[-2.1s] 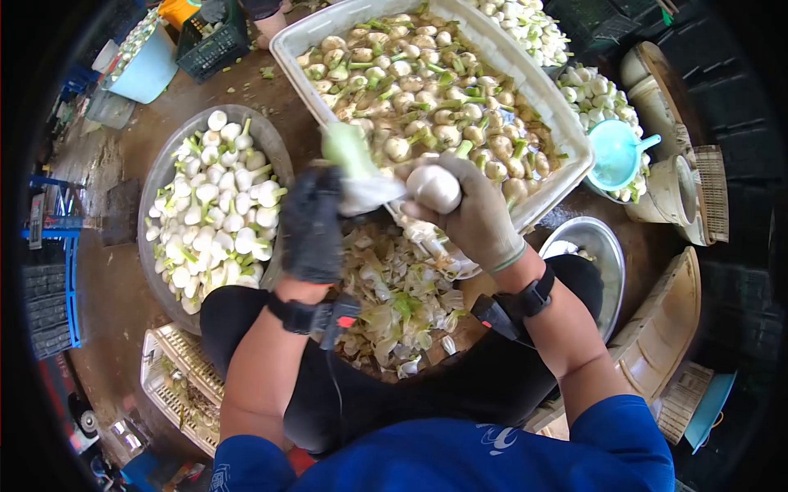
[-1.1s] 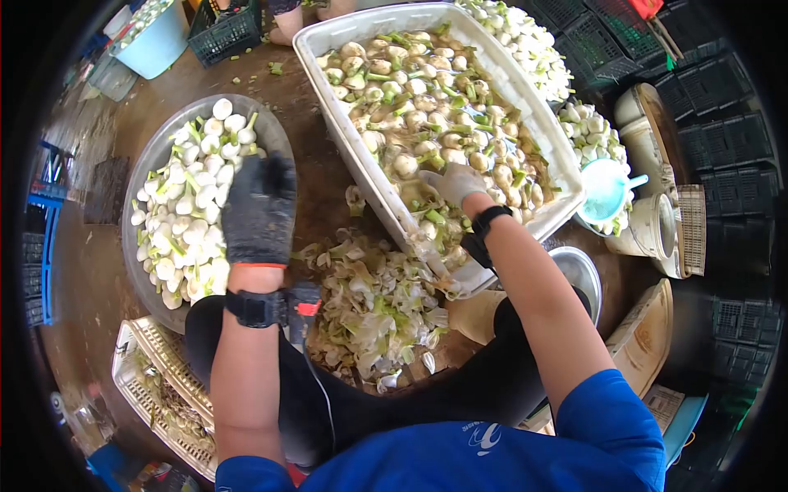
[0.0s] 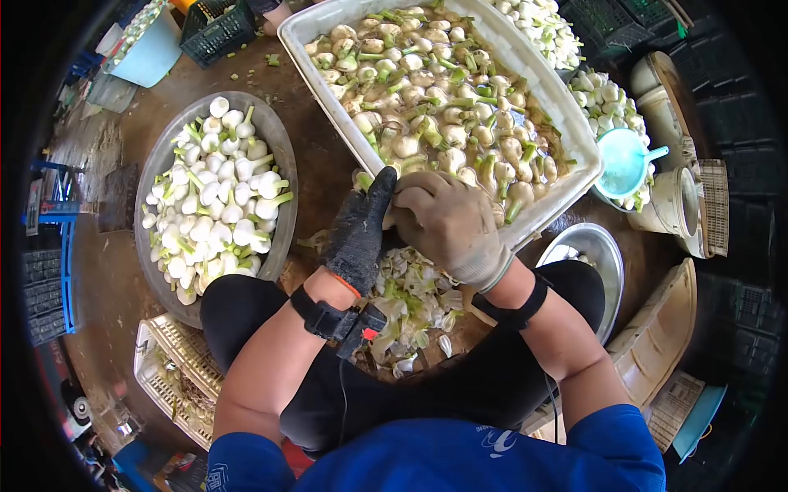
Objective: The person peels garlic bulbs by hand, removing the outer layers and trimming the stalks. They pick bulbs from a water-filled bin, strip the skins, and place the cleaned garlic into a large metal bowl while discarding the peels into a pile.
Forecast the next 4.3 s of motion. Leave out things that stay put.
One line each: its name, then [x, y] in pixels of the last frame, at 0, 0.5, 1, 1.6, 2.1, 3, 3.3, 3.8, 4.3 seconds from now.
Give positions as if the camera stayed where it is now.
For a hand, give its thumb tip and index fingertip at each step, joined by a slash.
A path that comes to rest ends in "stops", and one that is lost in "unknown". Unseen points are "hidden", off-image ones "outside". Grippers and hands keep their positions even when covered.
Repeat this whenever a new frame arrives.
garlic bulb with green stalk: [389, 209] [392, 218] [403, 236] [411, 225] [381, 206] [410, 202] [409, 185] [367, 212] hidden
left hand: [382, 175]/[404, 183] [358, 177]/[406, 197] [379, 217]/[387, 220] [404, 222]/[396, 206] [354, 185]/[359, 184] [372, 212]/[382, 200] [327, 192]/[335, 181] [409, 225]/[386, 175] [255, 173]/[253, 156]
right hand: [404, 213]/[405, 202] [474, 200]/[480, 187] [423, 203]/[416, 188] [425, 205]/[422, 209] [398, 254]/[405, 215] [396, 200]/[400, 168] [443, 161]/[420, 158] [405, 179]/[383, 185] [479, 240]/[471, 225]

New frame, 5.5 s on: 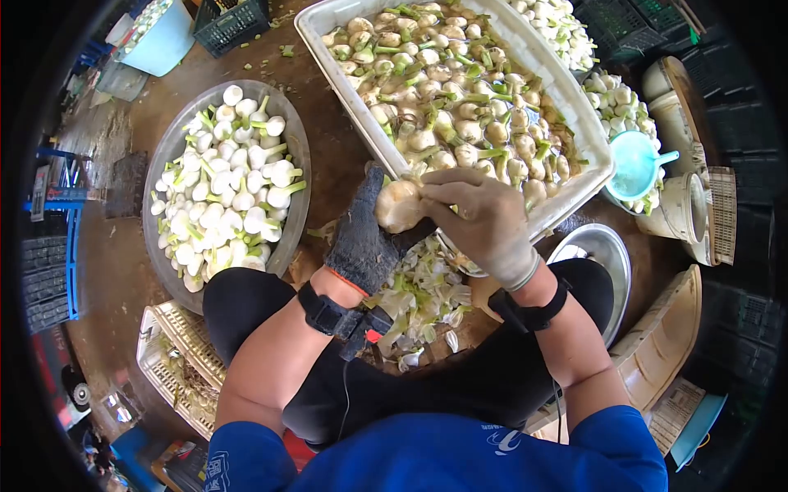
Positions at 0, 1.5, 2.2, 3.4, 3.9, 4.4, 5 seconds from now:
garlic bulb with green stalk: [400, 205] [413, 224] [423, 223] [370, 202] hidden hidden hidden
left hand: [390, 189]/[412, 175] [394, 197]/[424, 194] [410, 204]/[417, 200] [375, 181]/[375, 160] [308, 142]/[316, 137] [335, 133]/[354, 137] [339, 168]/[372, 169]
right hand: [437, 201]/[435, 188] [543, 118]/[542, 116] [411, 192]/[444, 195] [458, 144]/[451, 132] [456, 200]/[450, 180] [456, 157]/[455, 149] [370, 158]/[359, 163]

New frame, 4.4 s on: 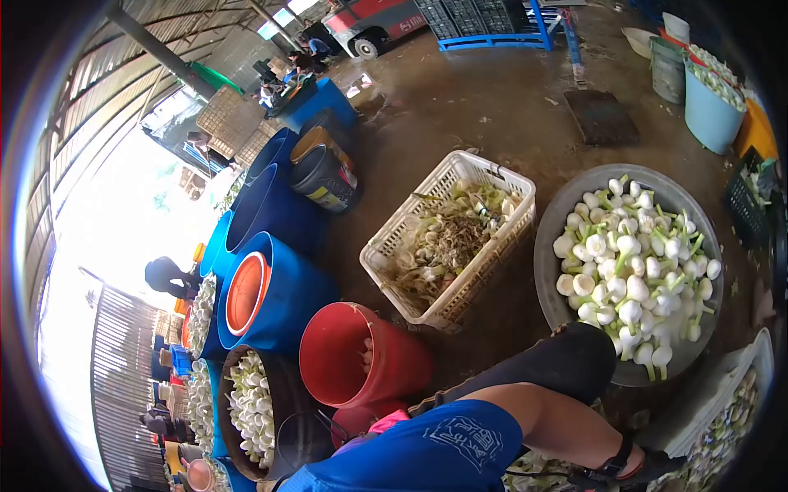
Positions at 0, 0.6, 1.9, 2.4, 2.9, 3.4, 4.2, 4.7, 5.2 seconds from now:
garlic bulb with green stalk: hidden [657, 473] [652, 486] outside outside outside outside hidden [664, 426]
left hand: [692, 439]/[685, 448] [673, 454]/[664, 472] [666, 471]/[663, 476] outside outside outside [666, 486]/[666, 487] [693, 446]/[694, 445] [671, 433]/[678, 413]
right hand: outside/[650, 491] [673, 477]/[671, 464] outside outside outside outside outside unknown

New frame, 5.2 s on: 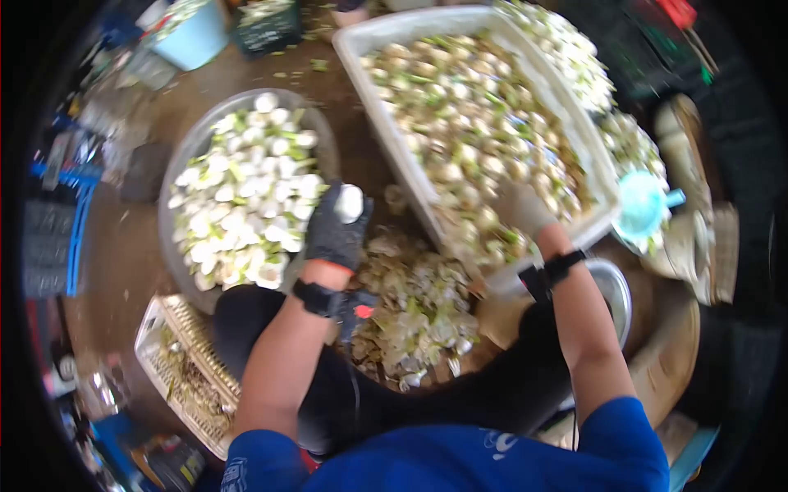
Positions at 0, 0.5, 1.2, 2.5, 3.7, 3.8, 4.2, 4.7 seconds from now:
garlic bulb with green stalk: hidden hidden [430, 225] [445, 253] hidden hidden hidden hidden
garlic bulb with green stalk: hidden hidden hidden hidden hidden hidden [434, 223] [409, 220]
left hand: [359, 192]/[342, 182] [335, 173]/[349, 172] [405, 197]/[433, 199] [431, 229]/[435, 225] [213, 204]/[185, 196] [198, 202]/[178, 197] [360, 216]/[395, 214] [389, 190]/[414, 199]
right hand: [484, 197]/[493, 191] [485, 224]/[489, 209] [458, 220]/[457, 211] [447, 214]/[467, 217] [471, 225]/[477, 220] [471, 228]/[480, 220] [439, 258]/[430, 175] [433, 222]/[432, 211]

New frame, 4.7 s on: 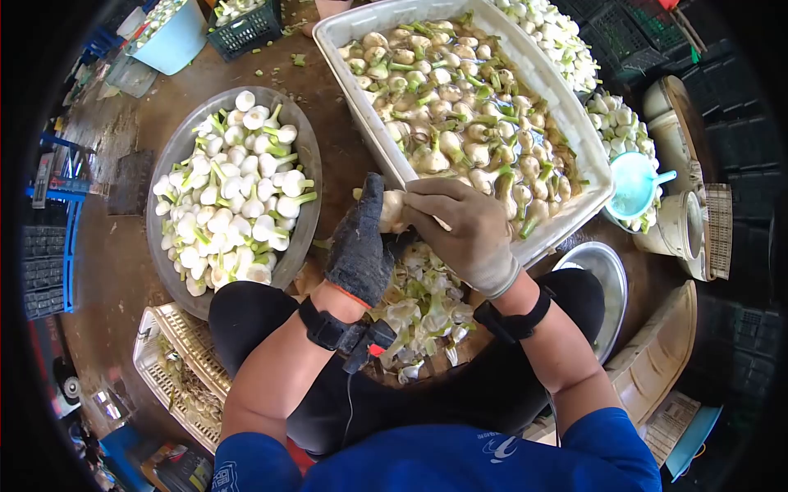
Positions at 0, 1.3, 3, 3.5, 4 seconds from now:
garlic bulb with green stalk: [392, 210] [415, 221] [248, 199] hidden hidden
left hand: [370, 181]/[397, 189] [416, 223]/[411, 201] [250, 197]/[234, 185] [292, 191]/[322, 188] [388, 183]/[422, 187]
right hand: [417, 212]/[415, 200] [440, 213]/[432, 215] [475, 199]/[473, 173] [477, 201]/[482, 178] [441, 204]/[438, 184]

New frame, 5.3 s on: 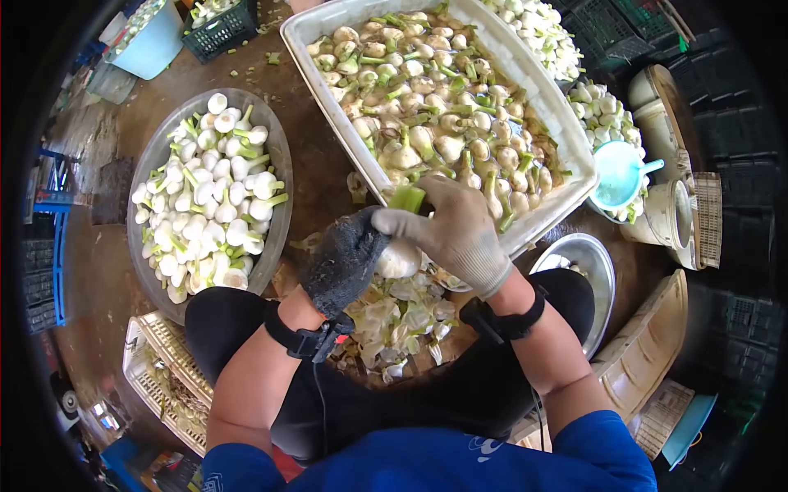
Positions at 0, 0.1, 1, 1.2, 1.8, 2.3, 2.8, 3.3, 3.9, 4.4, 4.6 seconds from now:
garlic bulb with green stalk: [398, 250] [397, 247] [398, 233] [423, 206] [415, 216] [486, 190] [461, 251] [628, 297] hidden hidden hidden
garlic bulb with green stalk: hidden hidden hidden hidden hidden hidden hidden hidden hidden [407, 260] [385, 241]
left hand: [383, 224]/[390, 220] [378, 221]/[382, 217] [374, 215]/[375, 200] [325, 193]/[332, 190] [394, 238]/[396, 222] [402, 289]/[398, 281] [431, 261]/[437, 254] [379, 328]/[383, 313] [433, 279]/[440, 256] [429, 264]/[424, 223] [387, 224]/[403, 210]
right hand: [383, 217]/[413, 206] [387, 219]/[407, 208] [389, 218]/[395, 208] [449, 159]/[414, 164] [399, 183]/[435, 197] [507, 145]/[489, 163] [462, 203]/[482, 218] [619, 251]/[624, 249] [462, 246]/[455, 227] [454, 206]/[453, 200] [416, 239]/[411, 226]

